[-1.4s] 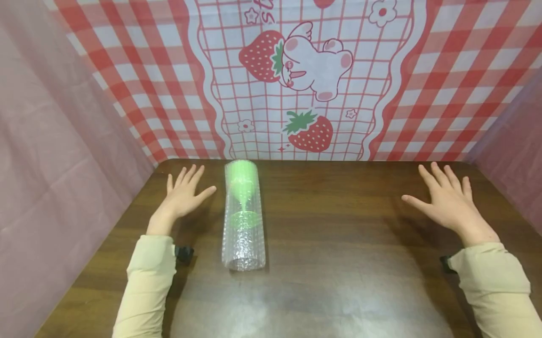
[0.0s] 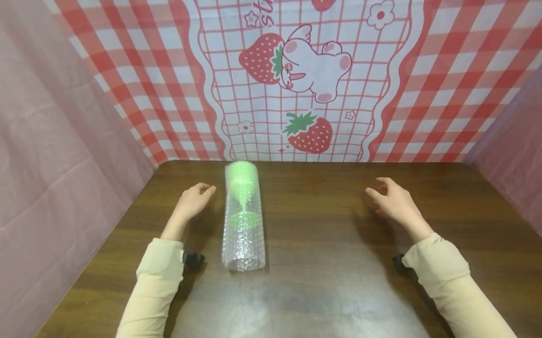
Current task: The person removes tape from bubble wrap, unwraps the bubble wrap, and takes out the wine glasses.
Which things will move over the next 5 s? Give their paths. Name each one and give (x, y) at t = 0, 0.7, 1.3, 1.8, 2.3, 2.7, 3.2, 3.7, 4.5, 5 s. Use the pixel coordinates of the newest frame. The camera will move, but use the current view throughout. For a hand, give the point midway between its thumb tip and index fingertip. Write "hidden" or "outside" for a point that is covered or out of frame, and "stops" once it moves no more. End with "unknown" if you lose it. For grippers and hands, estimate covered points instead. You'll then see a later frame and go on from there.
left hand: (217, 186) (221, 188) (227, 189) (221, 185) (227, 187) (230, 188) (231, 190) (234, 192) (239, 192) (240, 192)
right hand: (375, 182) (345, 189) (330, 192) (312, 195) (294, 198) (284, 200) (273, 202) (266, 204) stops

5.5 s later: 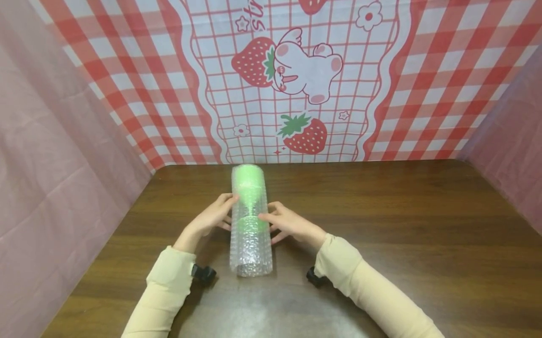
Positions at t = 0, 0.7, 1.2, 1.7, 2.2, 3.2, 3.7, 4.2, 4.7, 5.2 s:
clear bubble wrap sheet: (251, 228) (258, 229) (262, 231) (267, 232) (274, 234) (287, 235) (294, 236) (300, 238) (302, 239) (303, 241)
green wine glass: (250, 196) (258, 198) (263, 199) (267, 200) (273, 201) (287, 202) (294, 202) (300, 204) stops
left hand: (242, 195) (251, 196) (255, 198) (259, 198) (267, 199) (280, 199) (287, 200) (293, 202) stops
right hand: (268, 210) (273, 208) (277, 207) (281, 207) (287, 209) (299, 209) (305, 211) (311, 211) (315, 208) (317, 207)

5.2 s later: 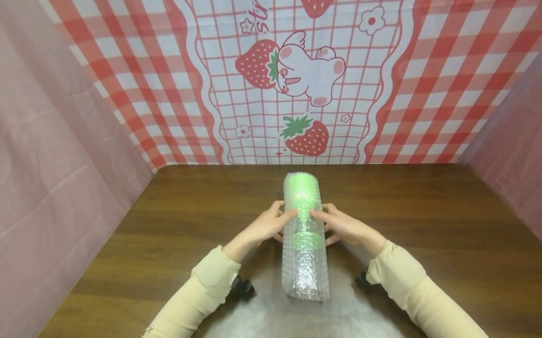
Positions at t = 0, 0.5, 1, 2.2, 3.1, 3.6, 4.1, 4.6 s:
left hand: (298, 205) (297, 207) (291, 197) (312, 200) (309, 199) (308, 198) (305, 196) (301, 194)

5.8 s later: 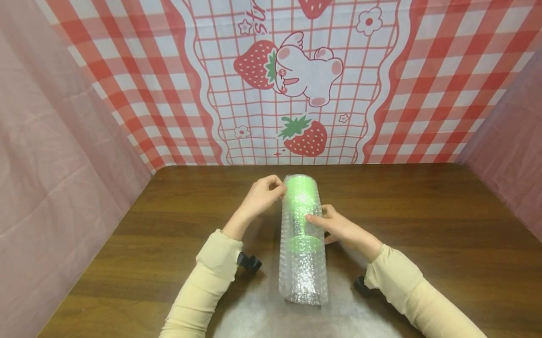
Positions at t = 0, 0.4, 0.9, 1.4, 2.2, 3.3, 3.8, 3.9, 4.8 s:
left hand: (289, 189) (289, 187) (292, 176) stops
right hand: (316, 212) (316, 212) (316, 211) (317, 211) (323, 189) (314, 184) (316, 184) unknown

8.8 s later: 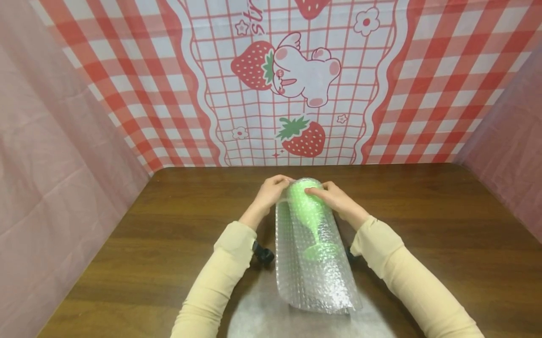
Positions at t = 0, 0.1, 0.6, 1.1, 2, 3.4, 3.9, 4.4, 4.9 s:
left hand: (296, 181) (296, 181) (293, 180) (290, 181) (286, 182) (295, 175) (296, 174) (292, 175) (284, 174)

